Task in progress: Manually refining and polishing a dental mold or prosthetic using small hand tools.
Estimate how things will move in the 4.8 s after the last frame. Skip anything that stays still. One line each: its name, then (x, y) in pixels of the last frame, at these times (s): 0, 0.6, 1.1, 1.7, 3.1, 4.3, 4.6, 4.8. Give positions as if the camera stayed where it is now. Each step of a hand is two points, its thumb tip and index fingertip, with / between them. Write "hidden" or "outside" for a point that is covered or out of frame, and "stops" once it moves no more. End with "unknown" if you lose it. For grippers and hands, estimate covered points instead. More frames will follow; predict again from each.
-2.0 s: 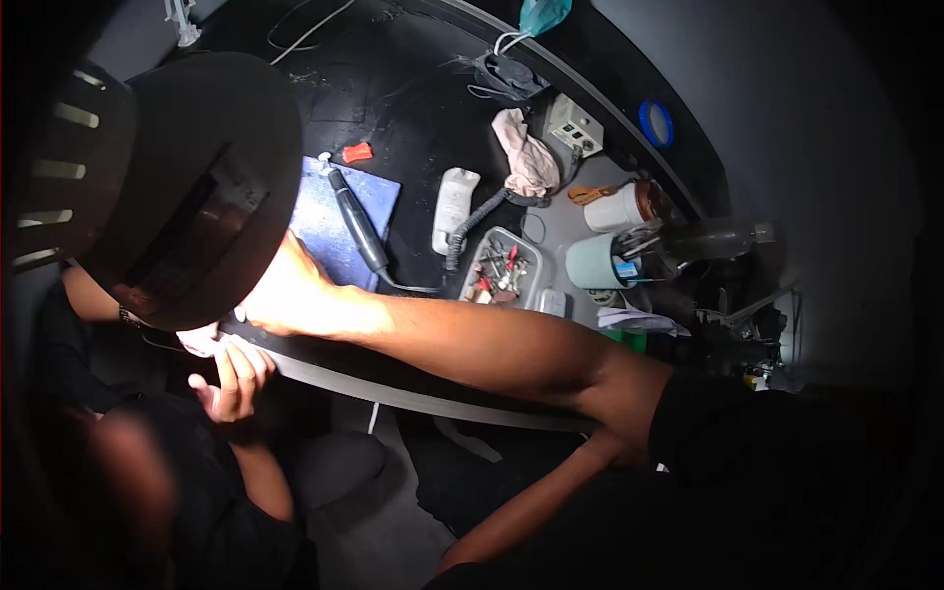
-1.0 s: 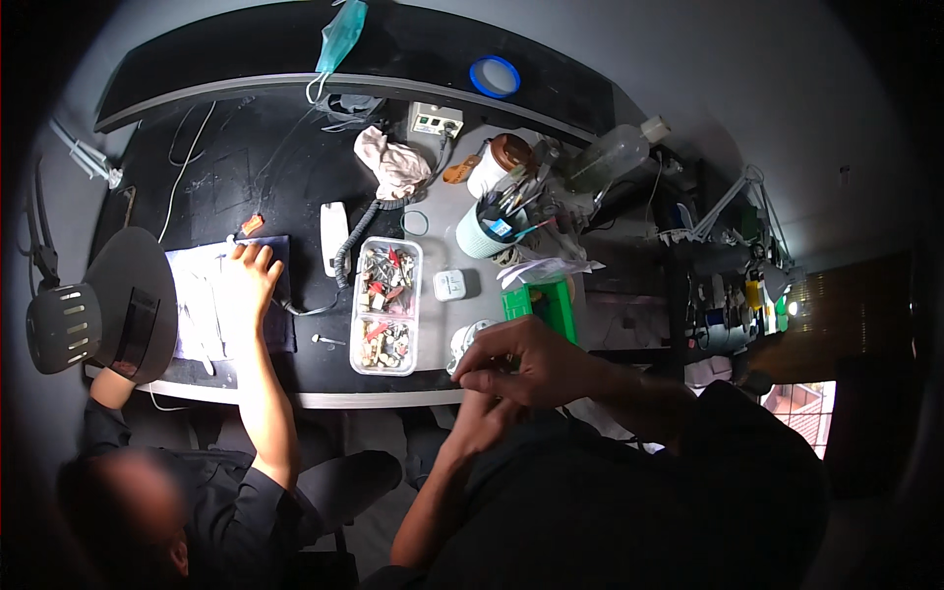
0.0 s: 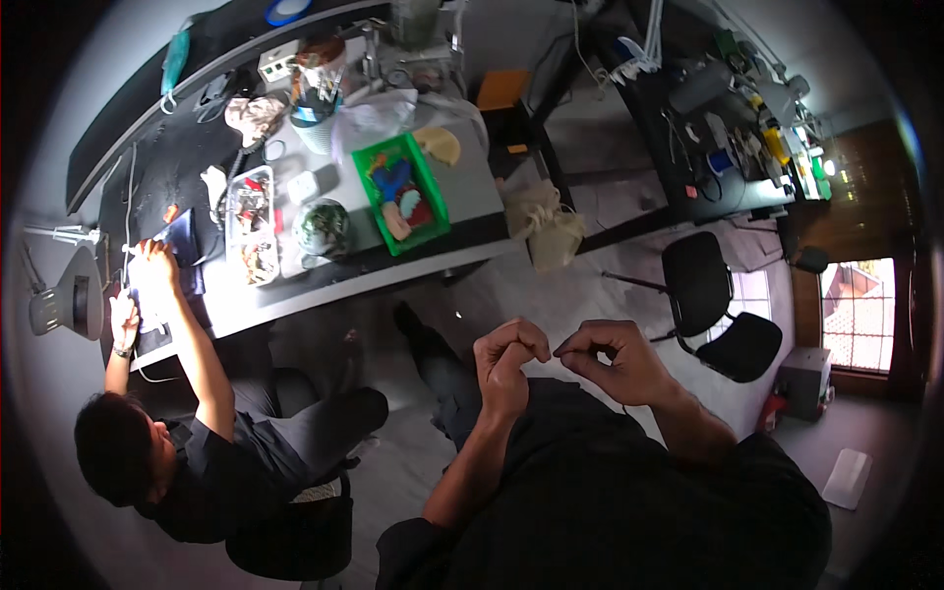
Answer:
left hand: (527, 353)/(536, 356) (549, 351)/(555, 328) (578, 372)/(572, 309) (574, 347)/(568, 296) (595, 358)/(593, 294) (621, 402)/(625, 339) (623, 411)/(617, 320) (626, 426)/(622, 341)
right hand: (565, 361)/(561, 356) (585, 379)/(588, 328) (575, 371)/(573, 310) (589, 349)/(589, 303) (636, 353)/(623, 299) (636, 353)/(614, 312) (630, 366)/(613, 309) (635, 377)/(622, 307)

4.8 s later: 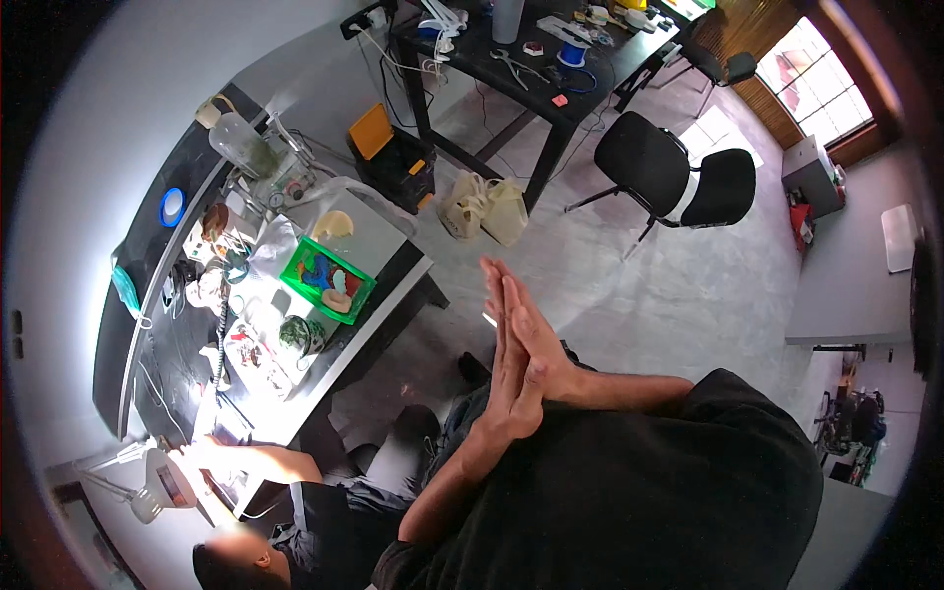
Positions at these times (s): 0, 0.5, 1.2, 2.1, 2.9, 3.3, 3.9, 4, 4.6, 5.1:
left hand: (535, 354)/(506, 287) (463, 357)/(457, 275) unknown
right hand: (521, 312)/(498, 258) (551, 280)/(527, 231) (548, 280)/(536, 235) (512, 324)/(498, 271) (498, 340)/(482, 273) (504, 329)/(492, 279) (529, 311)/(523, 280) (530, 312)/(524, 282) (514, 313)/(505, 282) (505, 309)/(495, 276)

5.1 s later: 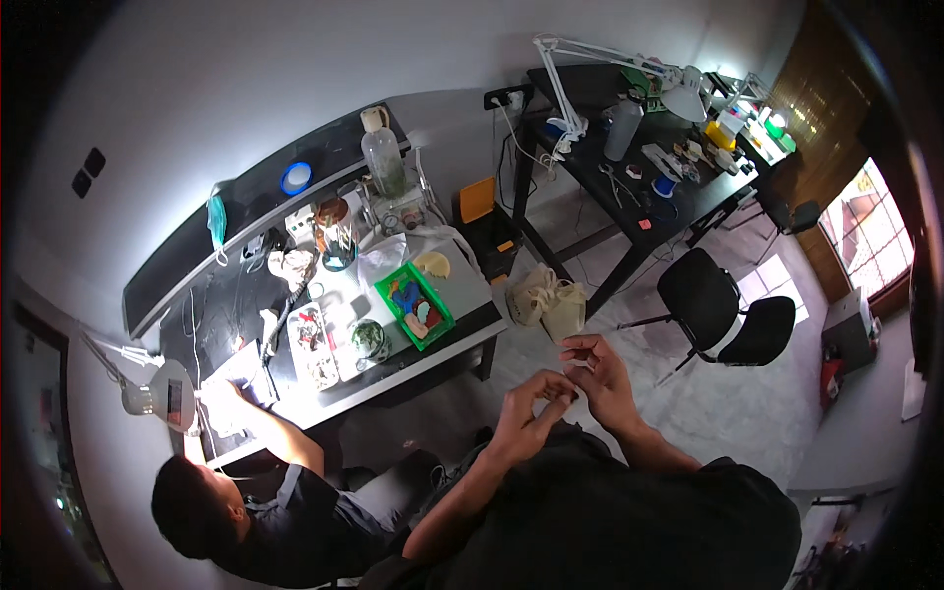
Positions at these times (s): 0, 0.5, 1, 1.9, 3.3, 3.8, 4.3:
left hand: (562, 399)/(569, 391) (531, 380)/(525, 326) (546, 415)/(531, 332) (482, 395)/(493, 304) (789, 349)/(776, 339) (819, 376)/(808, 383) (857, 443)/(854, 447)
right hand: (566, 372)/(567, 344) (571, 383)/(568, 355) (560, 425)/(564, 337) (578, 461)/(593, 354) unknown

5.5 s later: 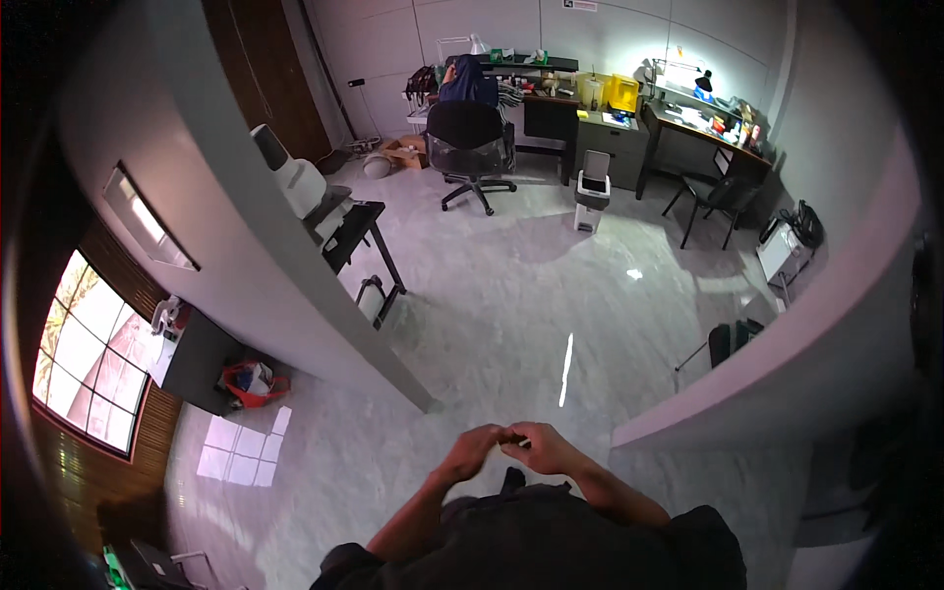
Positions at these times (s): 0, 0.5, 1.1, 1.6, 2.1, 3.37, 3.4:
left hand: (499, 432)/(505, 433) (513, 311)/(520, 307) (650, 207)/(659, 211) (678, 181)/(682, 184) (686, 148)/(690, 150) (673, 122)/(672, 123) (672, 122)/(672, 123)
right hand: (505, 447)/(499, 438) (505, 292)/(501, 284) (663, 252)/(655, 257) (683, 183)/(681, 184) (700, 171)/(699, 173) (701, 129)/(701, 131) (702, 129)/(702, 131)

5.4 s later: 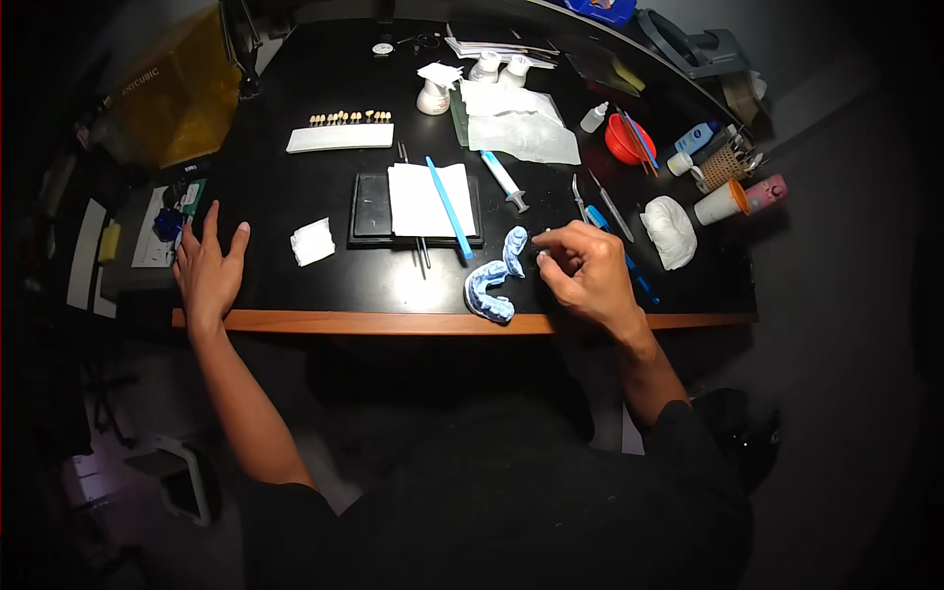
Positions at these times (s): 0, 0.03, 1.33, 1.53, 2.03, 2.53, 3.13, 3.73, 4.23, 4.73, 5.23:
small white dental crown: (541, 254) (541, 254) (489, 248) (489, 248) (490, 243) (553, 227) (525, 226) hidden hidden hidden hidden
pale blue partial dental model: (515, 249) (515, 249) (511, 231) (513, 230) (518, 231) (522, 233) (516, 230) (524, 217) (512, 179) stops
right hand: (545, 254)/(540, 242) (543, 255)/(538, 243) (531, 236)/(531, 226) (529, 248)/(526, 232) (514, 245)/(510, 240) (560, 230)/(557, 225) (531, 233)/(535, 223) (539, 231)/(538, 210) (531, 198)/(527, 171) stops

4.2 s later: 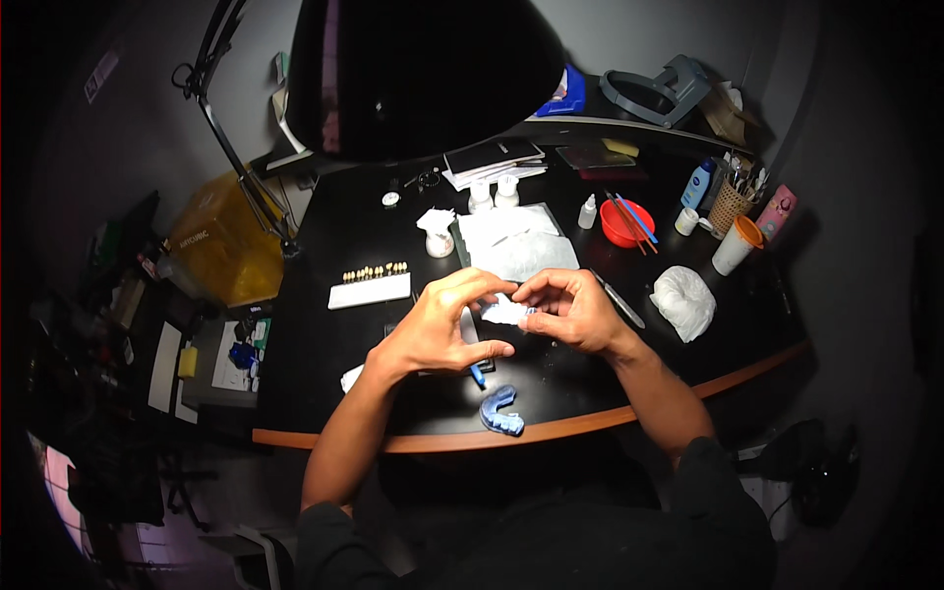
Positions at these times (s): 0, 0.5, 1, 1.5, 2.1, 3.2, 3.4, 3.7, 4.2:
left hand: (510, 354)/(512, 292) (508, 329)/(504, 304) (511, 326)/(506, 303) (508, 328)/(509, 300) (500, 321)/(503, 279) (503, 318)/(517, 284) (500, 320)/(516, 284) stops
right hand: (523, 325)/(516, 301) (518, 323)/(519, 299) (521, 325)/(521, 304) (521, 321)/(528, 299) (517, 339)/(523, 323) (522, 343)/(525, 322) (521, 343)/(524, 322) stops

